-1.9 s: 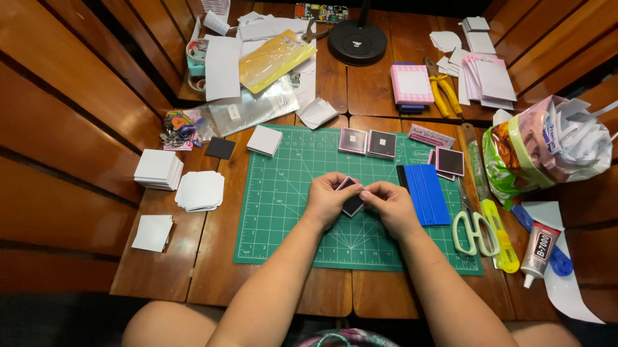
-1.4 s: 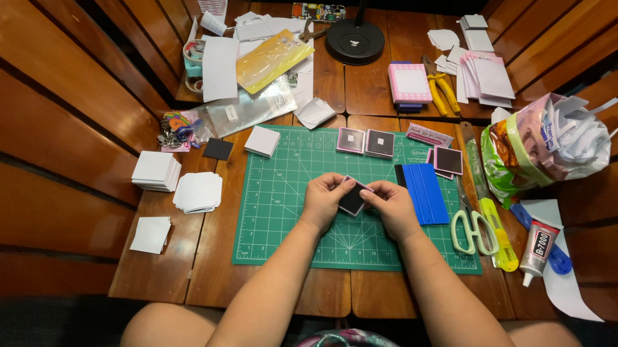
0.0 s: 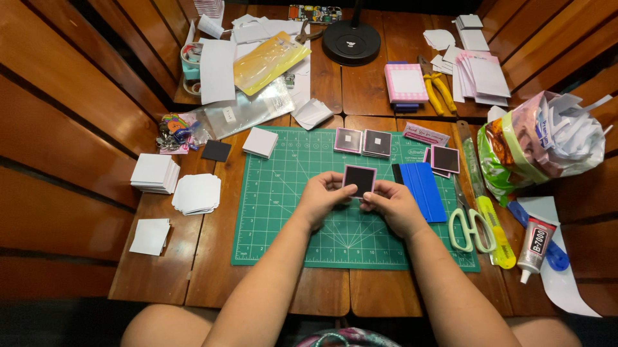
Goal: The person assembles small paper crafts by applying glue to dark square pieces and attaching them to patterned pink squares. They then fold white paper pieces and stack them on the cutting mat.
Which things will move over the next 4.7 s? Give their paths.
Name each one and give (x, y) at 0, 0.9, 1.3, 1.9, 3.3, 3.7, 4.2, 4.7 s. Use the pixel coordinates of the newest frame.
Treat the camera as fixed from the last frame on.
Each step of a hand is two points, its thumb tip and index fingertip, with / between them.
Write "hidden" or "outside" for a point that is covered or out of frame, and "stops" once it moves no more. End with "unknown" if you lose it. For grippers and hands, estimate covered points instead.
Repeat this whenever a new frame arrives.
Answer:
pink patterned square with black backing: (359, 181) (357, 192) (357, 192) (354, 188) (358, 179) (359, 180) (351, 189) (354, 195)
left hand: (357, 187)/(352, 182) (355, 183)/(351, 181) (356, 180)/(353, 178) (350, 173)/(350, 173) (350, 189)/(347, 177) (351, 187)/(348, 175) (350, 180)/(348, 181) (353, 181)/(349, 178)
right hand: (364, 194)/(363, 191) (361, 189)/(363, 186) (367, 182)/(365, 183) (361, 188)/(364, 187) (365, 192)/(362, 185) (365, 193)/(363, 186) (358, 196)/(358, 191) (365, 185)/(361, 183)

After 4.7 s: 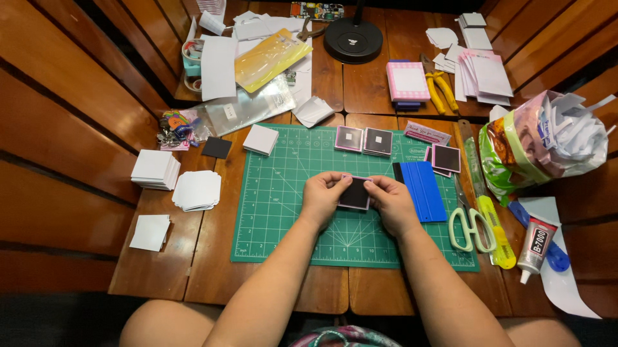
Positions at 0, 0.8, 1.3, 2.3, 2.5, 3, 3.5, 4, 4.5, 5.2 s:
pink patterned square with black backing: (354, 193) (355, 180) (355, 180) (352, 193) (352, 193) (354, 194) (361, 188) (360, 180) stops
left hand: (353, 180)/(349, 176) (354, 186)/(349, 181) (358, 194)/(352, 187) (356, 180)/(351, 180) (356, 180)/(352, 179) (353, 180)/(354, 181) (354, 189)/(354, 187) (356, 192)/(353, 183) (350, 188)/(355, 183) (351, 187)/(351, 172)

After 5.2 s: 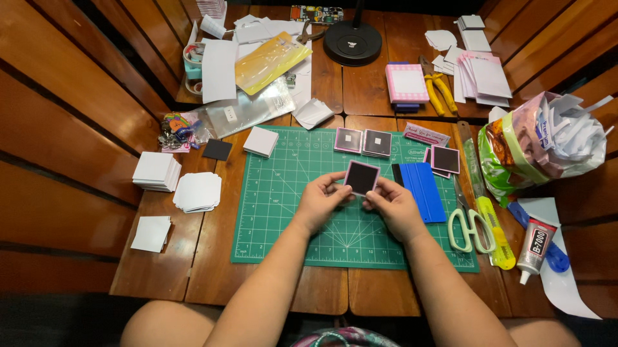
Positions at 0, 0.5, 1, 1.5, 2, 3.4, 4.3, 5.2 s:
pink patterned square with black backing: (361, 178) (359, 186) (356, 187) (350, 186) (351, 192) (354, 187) (355, 188) (347, 186)
left hand: (350, 188)/(351, 173) (352, 190)/(352, 180) (346, 187)/(351, 179) (352, 190)/(338, 181) (355, 195)/(348, 186) (361, 187)/(353, 187) (361, 188)/(353, 188) (354, 184)/(348, 180)
right hand: (369, 193)/(368, 179) (355, 204)/(360, 181) (355, 205)/(357, 188) (356, 189)/(353, 189) (367, 186)/(350, 196) (371, 192)/(359, 187) (371, 192)/(360, 187) (362, 191)/(357, 183)

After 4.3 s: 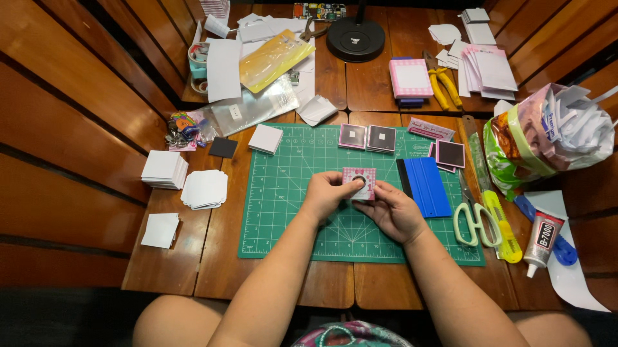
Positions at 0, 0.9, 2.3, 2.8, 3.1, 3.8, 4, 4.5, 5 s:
pink patterned square with black backing: (359, 183) (351, 182) (448, 154) stops
blue plastic squeegee: hidden hidden (416, 184) (409, 202) (407, 203) (417, 209) (417, 209) (417, 209) (409, 208)
scissors with pale green handles: (473, 212) (473, 212) (473, 212) (473, 212) (473, 212) (471, 214) (476, 215) (483, 215) (490, 229)
left hand: (365, 183)/(357, 183) (358, 179)/(352, 175) (350, 181)/(348, 170) (350, 181)/(351, 175) (353, 183)/(355, 183) (354, 183)/(356, 181) (352, 182)/(355, 181) (319, 177)/(322, 176) (263, 145)/(254, 142)
right hand: (375, 187)/(364, 182) (366, 186)/(361, 178) (401, 197)/(419, 186) (397, 218)/(411, 195) (398, 217)/(410, 195) (460, 202)/(468, 198) (465, 204)/(471, 197) (480, 205)/(484, 195) (389, 229)/(398, 211)

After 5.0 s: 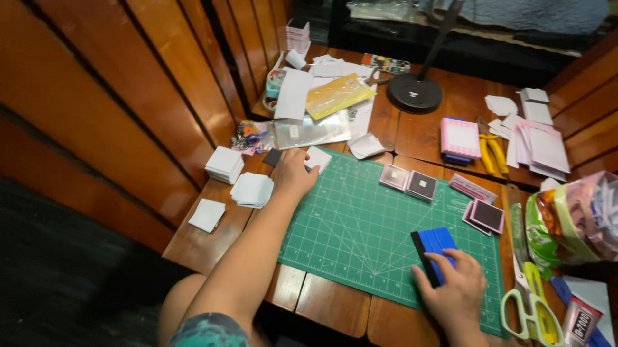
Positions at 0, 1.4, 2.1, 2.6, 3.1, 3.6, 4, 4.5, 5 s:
blue plastic squeegee: (439, 256) (458, 262) (458, 262) (458, 262) (458, 262) (458, 262) (458, 262) (479, 256) (481, 259)
white square card: (316, 159) (396, 212) (399, 225) (392, 228) (372, 224) (333, 202) stops
white paper with notched corners: (252, 189) (252, 189) (256, 190) (255, 190) (283, 163) (277, 163) (287, 158) (381, 208) (397, 204)
left hand: (315, 164)/(308, 160) (388, 227)/(386, 219) (255, 189)/(260, 172) (249, 192)/(257, 177) (277, 156)/(275, 152) (277, 151)/(278, 151) (284, 150)/(291, 154) (371, 211)/(370, 198) (383, 208)/(385, 209)
right hand: (416, 270)/(428, 256) (398, 224)/(403, 206) (390, 239)/(400, 222) (383, 242)/(392, 224) (363, 236)/(372, 218) (328, 213)/(335, 197) (380, 229)/(382, 220) (454, 266)/(439, 240) (391, 220)/(395, 213)

